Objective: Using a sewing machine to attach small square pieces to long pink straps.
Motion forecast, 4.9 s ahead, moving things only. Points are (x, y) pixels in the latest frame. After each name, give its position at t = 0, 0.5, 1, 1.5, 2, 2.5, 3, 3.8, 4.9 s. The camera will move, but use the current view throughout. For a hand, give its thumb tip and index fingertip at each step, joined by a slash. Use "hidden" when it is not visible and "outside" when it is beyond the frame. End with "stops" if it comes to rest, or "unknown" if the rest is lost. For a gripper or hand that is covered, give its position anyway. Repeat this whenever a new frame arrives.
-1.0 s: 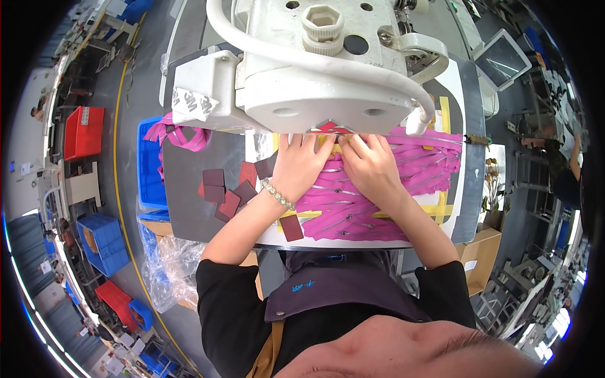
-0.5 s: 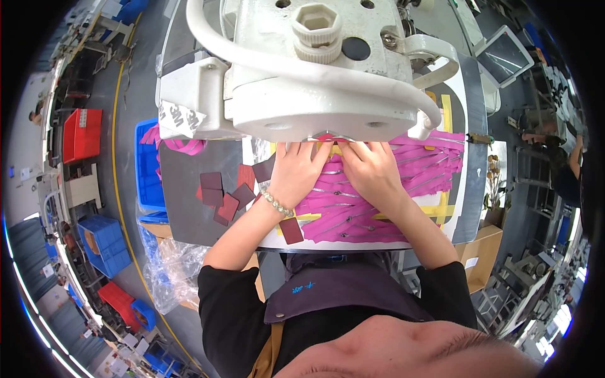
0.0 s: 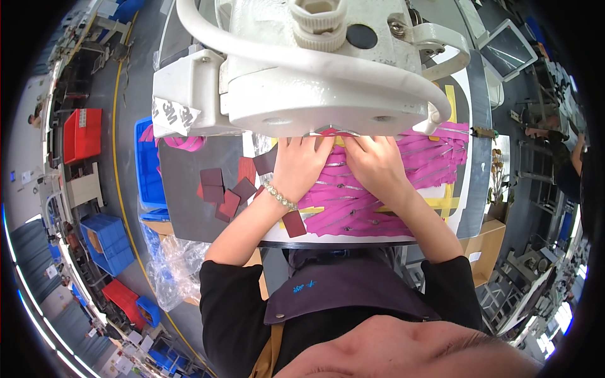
pink zipper strap with dark square tab: (408, 135) (407, 131) (408, 129) (405, 124) (422, 112) (422, 112) (422, 112) (406, 130) (390, 134)
left hand: (324, 149)/(330, 128) (325, 146)/(331, 125) (326, 146)/(331, 125) (317, 144)/(321, 124) (312, 128)/(306, 109) (318, 134)/(315, 109) (322, 150)/(309, 125) stops
right hand: (353, 151)/(349, 135) (354, 148)/(348, 130) (352, 148)/(348, 132) (346, 151)/(342, 137) (352, 139)/(349, 126) (354, 137)/(353, 126) (354, 153)/(353, 144) (366, 103)/(374, 85) (362, 129)/(361, 125)

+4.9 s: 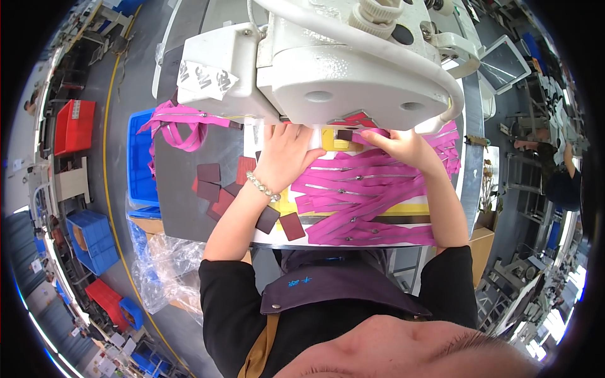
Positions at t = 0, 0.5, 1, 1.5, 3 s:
pink zipper strap with dark square tab: (389, 138) (396, 151) (405, 172) (417, 162) (326, 186)
pink zipper strap with dark square tab: (191, 116) (191, 116) (216, 129) (219, 132) (220, 141)
left hand: (322, 152)/(312, 124) (319, 150)/(311, 125) (323, 151)/(322, 132) (339, 150)/(337, 131) (311, 183)/(299, 172)
right hand: (363, 132)/(361, 128) (362, 143)/(369, 141) (381, 166)/(393, 168) (397, 153)/(405, 159) (331, 176)/(312, 176)

